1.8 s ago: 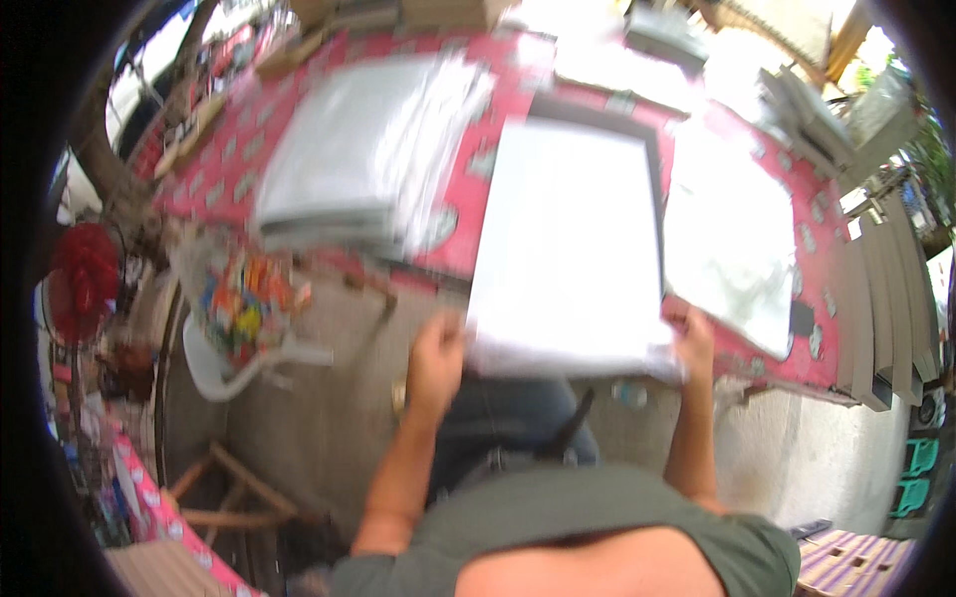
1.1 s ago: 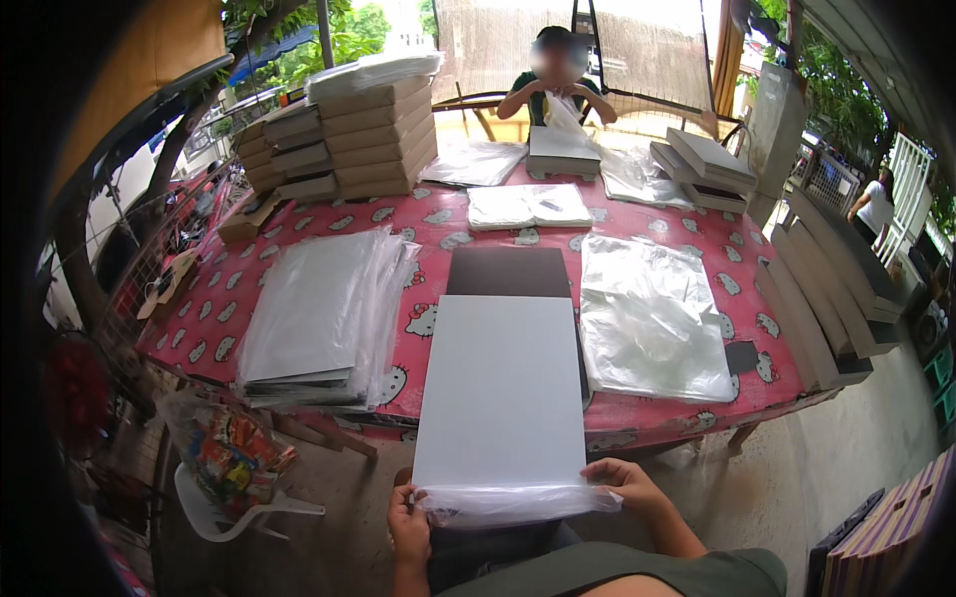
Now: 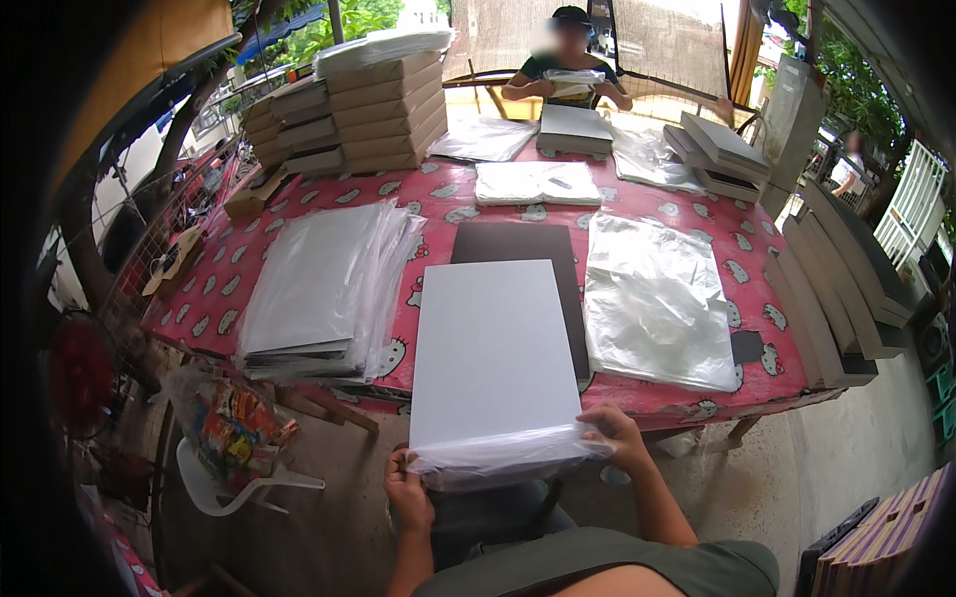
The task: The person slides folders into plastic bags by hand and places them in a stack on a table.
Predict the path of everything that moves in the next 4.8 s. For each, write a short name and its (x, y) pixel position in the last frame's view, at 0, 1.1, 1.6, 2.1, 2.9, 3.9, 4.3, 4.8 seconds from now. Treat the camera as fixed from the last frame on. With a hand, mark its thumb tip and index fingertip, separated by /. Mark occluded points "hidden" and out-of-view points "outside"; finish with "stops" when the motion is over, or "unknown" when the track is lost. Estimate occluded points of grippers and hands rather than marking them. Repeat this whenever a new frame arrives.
black and white folder: (493, 363) (487, 200) (499, 401) (491, 431) (474, 367) (327, 274) (314, 281) (314, 281)
clear plastic bag: (505, 455) (486, 189) (483, 343) (489, 422) (474, 359) (328, 274) (314, 279) (314, 279)
clear plastic bag: (657, 298) (657, 298) (657, 298) (657, 298) (657, 298) (657, 298) (657, 298) (620, 305)
left hand: (415, 457)/(409, 450) (390, 263)/(384, 264) (418, 406)/(394, 368) (410, 526)/(391, 495) (387, 465)/(379, 457) (308, 325)/(298, 308) (313, 355)/(311, 353) (562, 340)/(546, 299)
right hand: (583, 435)/(581, 419) (572, 229)/(570, 231) (565, 381)/(564, 337) (611, 495)/(591, 474) (555, 500)/(549, 479) (497, 361)/(499, 329) (674, 335)/(714, 318) (574, 318)/(577, 308)

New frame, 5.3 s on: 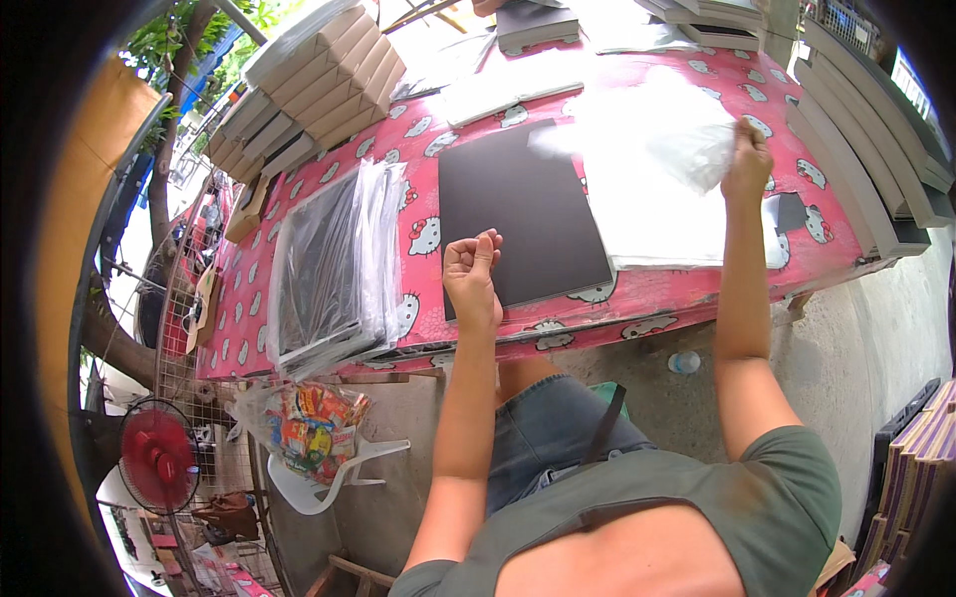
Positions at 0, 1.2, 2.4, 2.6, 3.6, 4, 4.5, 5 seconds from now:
clear plastic bag: (657, 142) (531, 205) (482, 236) (488, 220) (434, 280) (471, 287) (499, 292) (484, 295)
clear plastic bag: hidden (646, 144) (661, 156) (656, 143) stops
left hand: (488, 239)/(485, 239) (408, 238)/(431, 214) (407, 268)/(386, 244) (417, 253)/(394, 227) (355, 301)/(340, 241) (412, 315)/(385, 276) (436, 301)/(421, 258) (399, 305)/(404, 300)
right hand: (732, 117)/(721, 120) (638, 148)/(634, 151) (696, 185)/(702, 167) (559, 279)/(541, 238) (576, 162)/(564, 93) (416, 258)/(422, 247) (424, 300)/(432, 282) (467, 266)/(468, 260)

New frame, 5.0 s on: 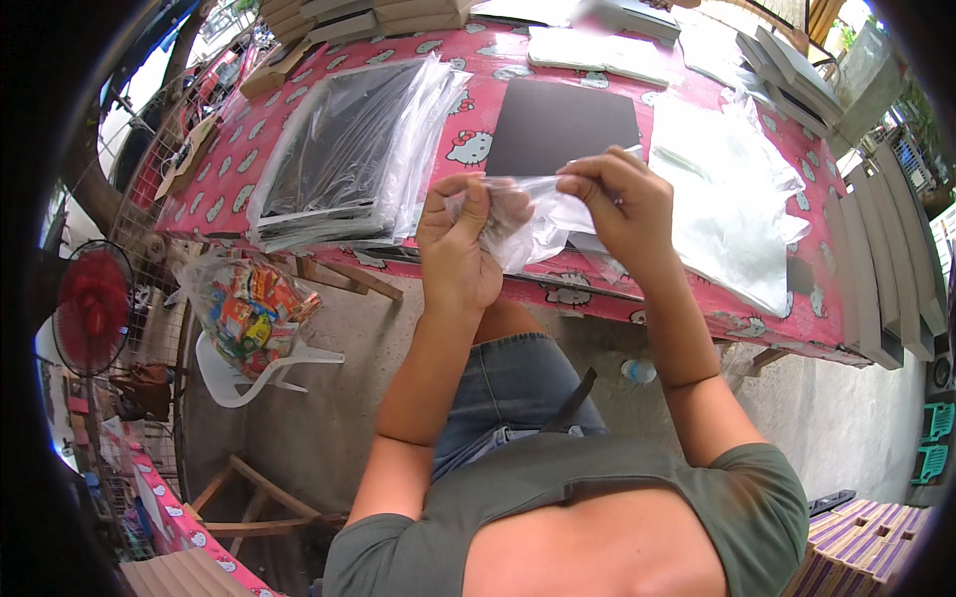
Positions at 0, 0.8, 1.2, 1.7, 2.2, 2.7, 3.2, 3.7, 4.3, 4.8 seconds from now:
black and white folder: (563, 149) (563, 149) (563, 149) (563, 149) (563, 149) (563, 149) (563, 149) (550, 255) (589, 58) (571, 213)
clear plastic bag: (541, 221) (564, 300) (478, 340) (507, 343) (529, 305) (545, 271) (567, 255) (548, 346) (583, 27) (560, 168)
left hand: (475, 186)/(480, 184) (352, 314)/(401, 276) (388, 329)/(419, 302) (380, 316)/(399, 300) (390, 259)/(443, 238) (447, 228)/(461, 226) (498, 231)/(489, 237) (418, 304)/(425, 276) (481, 90)/(458, 84) (500, 255)/(482, 171)
right hand: (568, 179)/(571, 175) (647, 329)/(623, 321) (611, 344)/(580, 332) (606, 375)/(579, 347) (620, 319)/(616, 322) (634, 284)/(636, 283) (655, 249)/(665, 257) (716, 320)/(716, 299) (690, 95)/(700, 73) (648, 198)/(655, 159)

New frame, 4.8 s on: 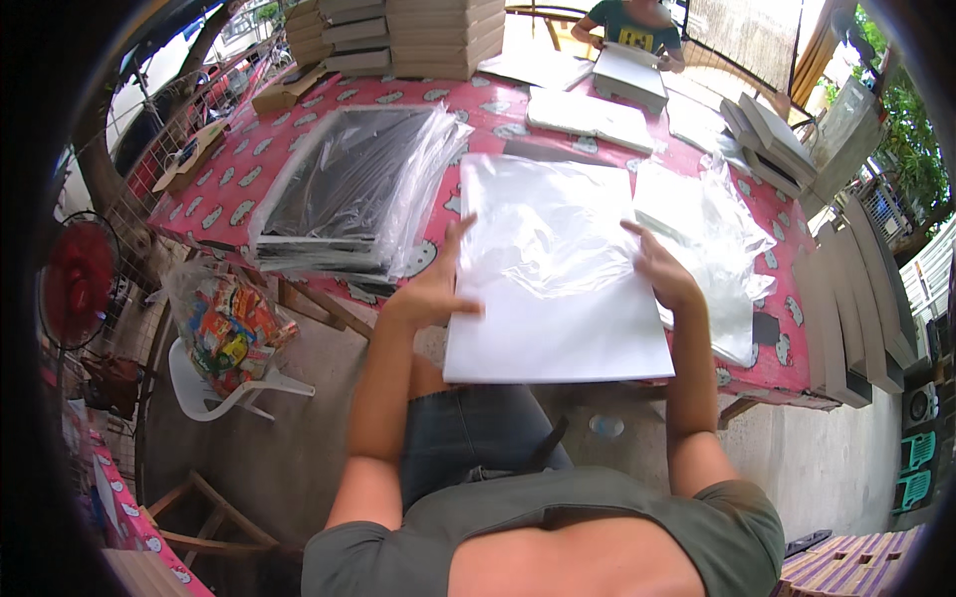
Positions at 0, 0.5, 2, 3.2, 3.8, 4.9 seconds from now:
black and white folder: (553, 269) (522, 348) (531, 255) (322, 179) stops
clear plastic bag: (548, 227) (523, 336) (535, 256) (325, 178) stops
clear plastic bag: (714, 231) (714, 231) (714, 231) (705, 230) (552, 269) (505, 319)
left hand: (485, 302)/(475, 224) (417, 422)/(415, 387) (446, 298)/(432, 290) (251, 214)/(218, 233) (516, 235)/(518, 227) (455, 274)/(461, 269)
right hand: (622, 258)/(631, 222) (635, 426)/(638, 387) (593, 383)/(595, 370) (716, 233)/(723, 223) (578, 250)/(564, 224) (521, 272)/(523, 278)

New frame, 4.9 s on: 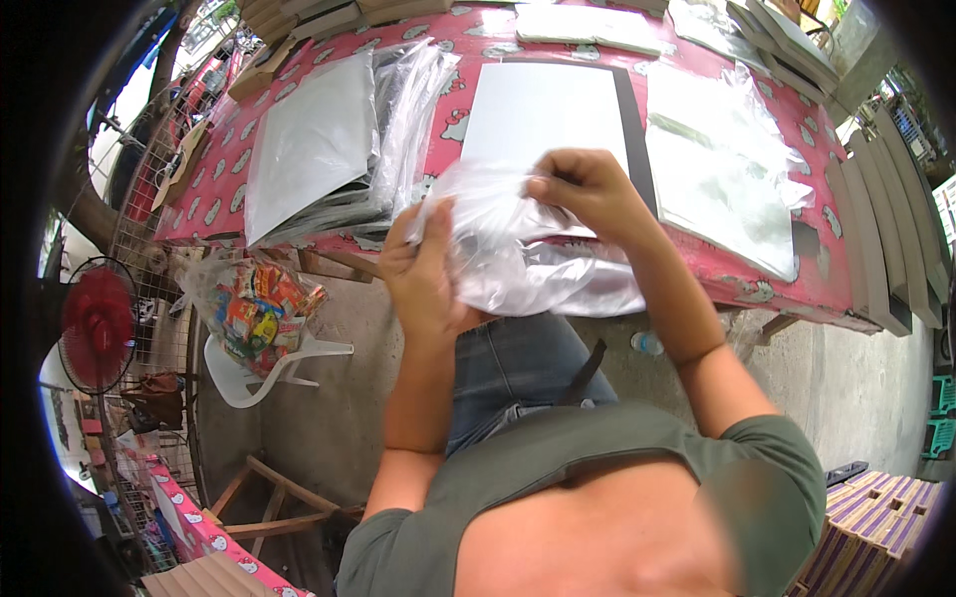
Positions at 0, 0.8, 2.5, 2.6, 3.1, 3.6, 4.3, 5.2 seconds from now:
black and white folder: (545, 134) (545, 134) (545, 134) (545, 134) (542, 150) (575, 203) (493, 24) (551, 283)
clear plastic bag: (515, 246) (561, 303) (593, 309) (533, 284) (547, 229) (596, 224) outside (550, 234)
left hand: (455, 203)/(462, 198) (481, 265)/(494, 267) (514, 333)/(511, 338) (428, 265)/(460, 268) (455, 212)/(450, 216) (379, 269)/(369, 221) (391, 38)/(375, 29) (445, 326)/(422, 283)
right hand: (530, 190)/(534, 197) (545, 312)/(551, 301) (688, 266)/(680, 248) (669, 279)/(666, 259) (636, 235)/(642, 217) (804, 229)/(779, 191) outside (653, 300)/(651, 270)

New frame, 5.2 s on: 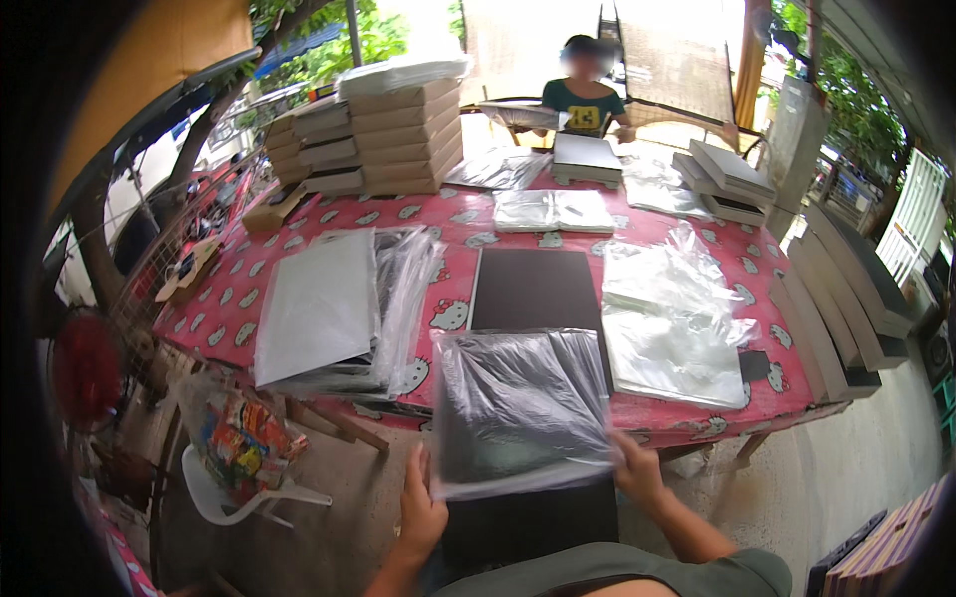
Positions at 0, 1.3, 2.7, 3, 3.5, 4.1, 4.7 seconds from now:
black and white folder: (526, 448) (352, 304) stops
clear plastic bag: (523, 410) (358, 295) stops
clear plastic bag: (672, 298) (672, 298) (529, 347) (527, 339) (500, 370) (517, 318) (497, 315)
left hand: (437, 481)/(419, 446) (276, 369)/(271, 368) (475, 312)/(491, 309) (469, 344)/(458, 330) (440, 323)/(455, 319) (422, 335)/(426, 324) (433, 358)/(398, 302)
right hand: (617, 454)/(612, 430) (384, 373)/(383, 345) (599, 308)/(592, 289) (585, 269)/(583, 292) (543, 358)/(543, 339) (631, 265)/(632, 267) (599, 268)/(607, 275)

